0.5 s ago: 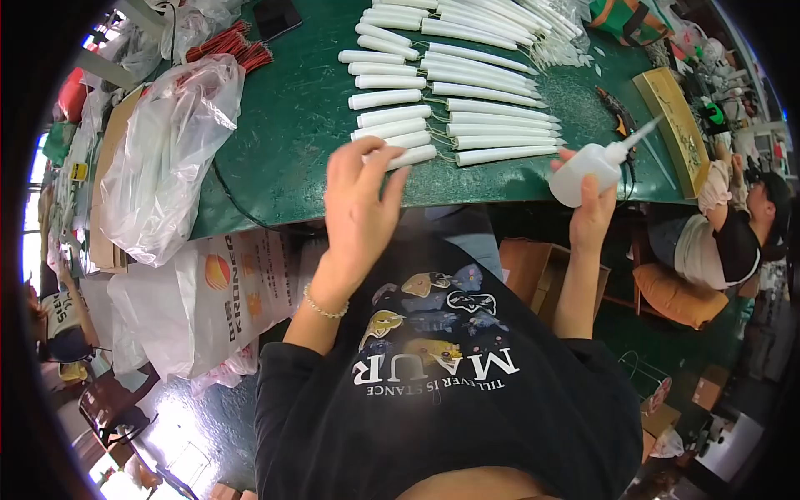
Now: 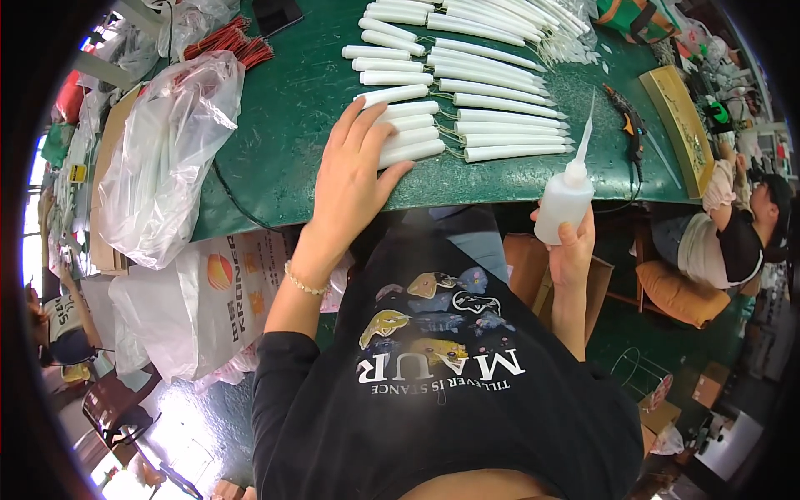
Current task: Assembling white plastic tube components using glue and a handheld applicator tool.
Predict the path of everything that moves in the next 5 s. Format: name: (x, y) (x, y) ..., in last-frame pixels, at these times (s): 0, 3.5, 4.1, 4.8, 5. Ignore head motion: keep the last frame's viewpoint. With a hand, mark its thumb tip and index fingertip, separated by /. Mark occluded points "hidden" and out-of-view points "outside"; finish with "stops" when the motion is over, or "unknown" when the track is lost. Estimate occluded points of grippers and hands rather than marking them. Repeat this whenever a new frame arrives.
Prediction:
translucent glue squeeze bottle: (565, 204) (549, 222) (546, 220) (543, 211) (541, 210)
left hand: (402, 158)/(391, 125) (415, 172)/(413, 156) unknown
right hand: (564, 223)/(564, 181) (566, 245)/(591, 213) (562, 241)/(588, 211) (558, 231)/(586, 203) (556, 230)/(583, 202)

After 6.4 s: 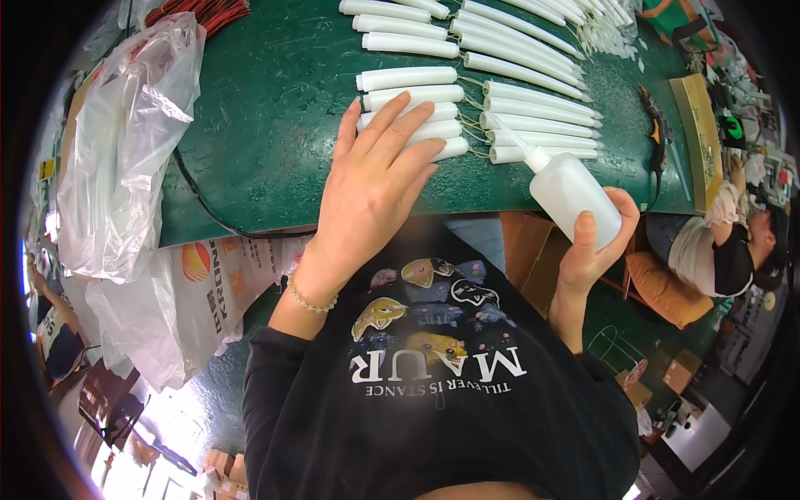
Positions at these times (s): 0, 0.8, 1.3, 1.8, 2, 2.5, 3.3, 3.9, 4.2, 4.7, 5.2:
translucent glue squeeze bottle: (574, 199) (577, 179) (695, 113) (673, 77) (677, 83) stops
short white plastic tube: (441, 149) (440, 152) (439, 154) (441, 152) (435, 153) (434, 164) (444, 191) (441, 184) (437, 185) (423, 189) (423, 184)
tapered white plastic tube: (551, 152) (551, 152) (551, 152) (551, 152) (551, 152) (553, 168) (553, 185) (545, 190) (546, 188) (543, 191) (551, 182)
right hand: (586, 216)/(608, 184) (592, 195)/(611, 168) (685, 105)/(689, 93) (672, 84)/(678, 87) (587, 141)/(597, 123) (511, 164)/(524, 147) (513, 183)/(516, 162) (502, 192)/(498, 163) (496, 191)/(492, 162) (493, 196)/(486, 169) (493, 185)/(487, 156)

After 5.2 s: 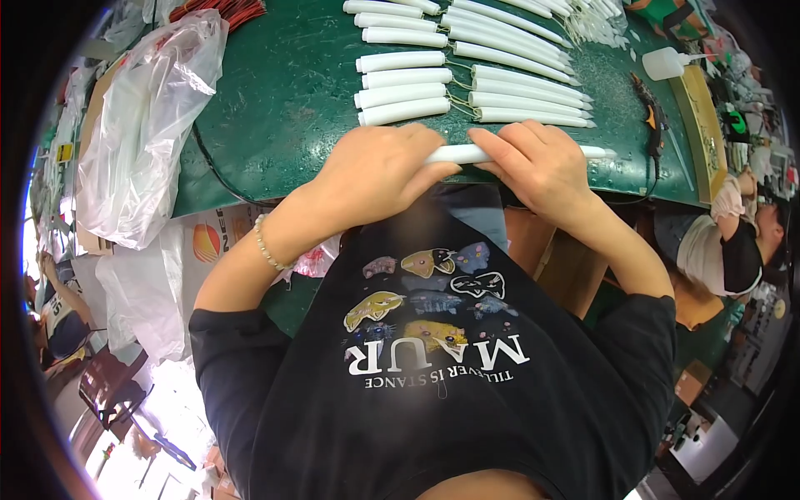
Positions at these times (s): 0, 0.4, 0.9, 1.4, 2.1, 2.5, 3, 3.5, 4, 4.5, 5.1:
short white plastic tube: (415, 157) (410, 176) (290, 111) (236, 142) stops
tapered white plastic tube: (538, 152) (532, 172) (351, 33) (275, 50) stops
short white plastic tube: (404, 110) (404, 110) (404, 110) (404, 110) (404, 110) (403, 109) (412, 125) (423, 131) (436, 140) (432, 139) (429, 150)
tapered white plastic tube: (534, 116) (534, 116) (534, 116) (534, 119) (526, 123) (526, 124) (527, 123) (528, 125) (528, 131) (530, 133) (525, 142)
left hand: (448, 170)/(430, 148) (438, 191)/(422, 171) (302, 119)/(291, 100) (429, 141)/(432, 126) (483, 147)/(467, 121) (433, 140)/(435, 126) (422, 135)/(428, 109) (438, 138)/(435, 118) (452, 125)/(455, 140) (455, 131)/(452, 145) (453, 140)/(449, 153)
right hand: (485, 163)/(477, 133) (487, 182)/(479, 157) (518, 102)/(523, 67) (502, 126)/(508, 106) (490, 126)/(495, 108) (488, 126)/(498, 108) (489, 126)/(499, 108) (493, 128)/(500, 111) (497, 138)/(501, 118) (502, 137)/(503, 117) (497, 147)/(498, 126)

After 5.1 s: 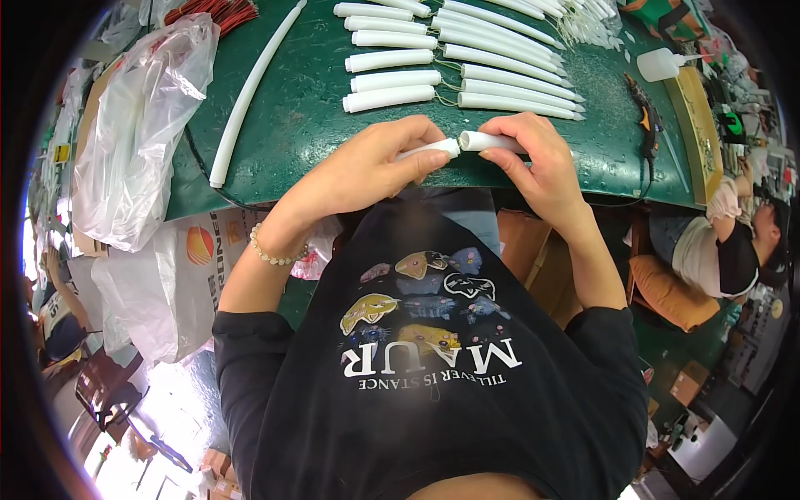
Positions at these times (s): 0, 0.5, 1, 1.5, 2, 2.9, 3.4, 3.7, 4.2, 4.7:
short white plastic tube: (416, 155) (412, 169) (412, 168) (413, 168) (413, 169) (411, 167) (410, 163) (406, 166) (405, 170) (389, 174)
tapered white plastic tube: (515, 145) (517, 157) (519, 160) (520, 158) (519, 158) (516, 160) (519, 155) (521, 153) (517, 163) (510, 159)
left hand: (442, 145)/(439, 157) (442, 187)/(436, 166) (442, 189)/(446, 159) (435, 187)/(450, 146) (439, 189)/(453, 152) (443, 166)/(435, 169) (444, 168)/(430, 160) (440, 180)/(427, 160) (441, 187)/(422, 165) (413, 187)/(409, 160)
right hand: (487, 151)/(488, 130) (488, 170)/(483, 148) (490, 172)/(484, 149) (493, 170)/(486, 147) (493, 170)/(486, 147) (484, 176)/(476, 149) (476, 165)/(468, 140) (472, 170)/(467, 146) (471, 179)/(465, 152) (468, 174)/(457, 149)

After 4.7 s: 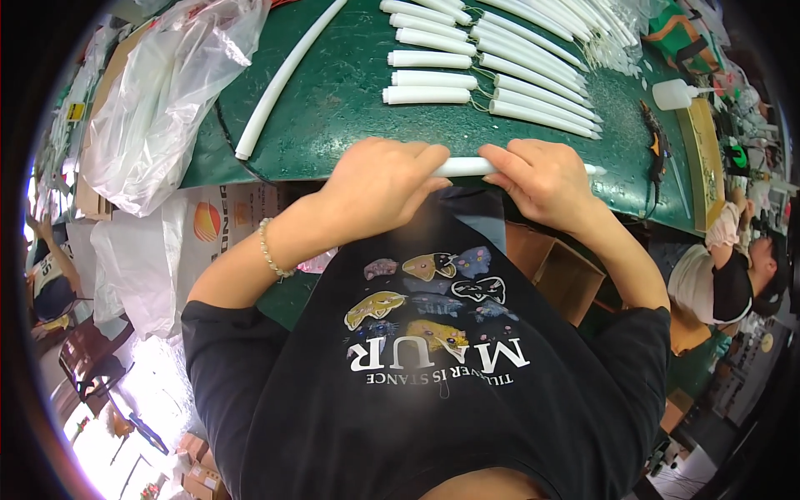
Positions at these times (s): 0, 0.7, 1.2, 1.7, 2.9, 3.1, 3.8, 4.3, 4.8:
short white plastic tube: (421, 167) (271, 107) (265, 123) stops
tapered white plastic tube: (535, 167) (319, 38) (314, 43) stops
short white plastic tube: (426, 95) (426, 95) (433, 107) (446, 123) (438, 149) (436, 153) (438, 161) stops
tapered white plastic tube: (546, 119) (544, 118) (543, 128) (541, 132) (534, 150) (532, 155) (535, 163) (532, 169) (531, 169)
left hand: (440, 185)/(438, 158) (282, 111)/(283, 76) (439, 118)/(444, 97) (464, 132)/(455, 110) (468, 154)/(452, 152) (459, 157)/(457, 152) (458, 154)/(474, 151) (465, 173)/(467, 155) (463, 170)/(452, 162)
right hand: (491, 179)/(485, 154) (527, 126)/(535, 108) (508, 128)/(518, 112) (507, 134)/(515, 118) (504, 160)/(507, 138) (503, 166)/(506, 143) (502, 174)/(505, 152) (499, 181)/(501, 156) (499, 179)/(495, 153)

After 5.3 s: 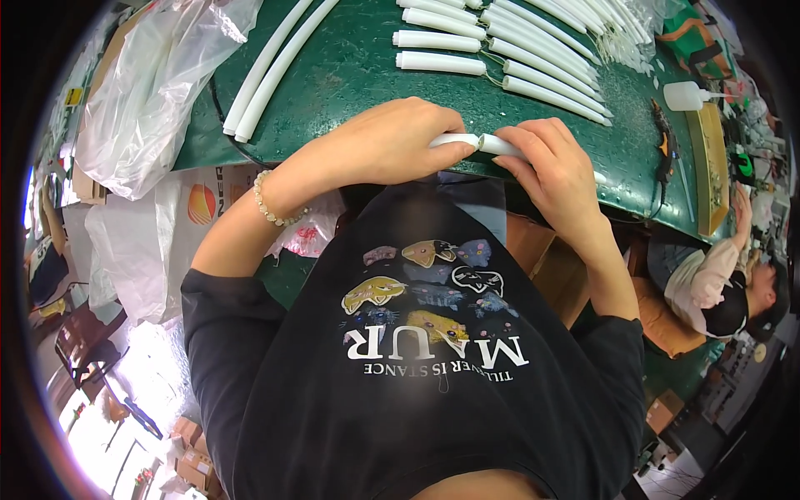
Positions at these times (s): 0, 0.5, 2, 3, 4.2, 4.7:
short white plastic tube: (436, 144) (439, 148) (441, 137) (407, 122) (314, 110) (314, 110)
tapered white plastic tube: (536, 155) (546, 161) (548, 151) (541, 89) (365, 15) (365, 15)
short white plastic tube: (440, 62) (440, 62) (440, 62) (440, 62) (450, 75) (457, 89)
left hand: (468, 147)/(447, 143) (467, 151)/(445, 141) (462, 155)/(462, 132) (410, 132)/(404, 108) (466, 92)/(477, 65) (466, 99)/(465, 79)
right hand: (503, 160)/(503, 134) (502, 162)/(497, 135) (498, 158)/(491, 130) (498, 124)/(485, 86) (517, 104)/(526, 89) (516, 106)/(525, 91)

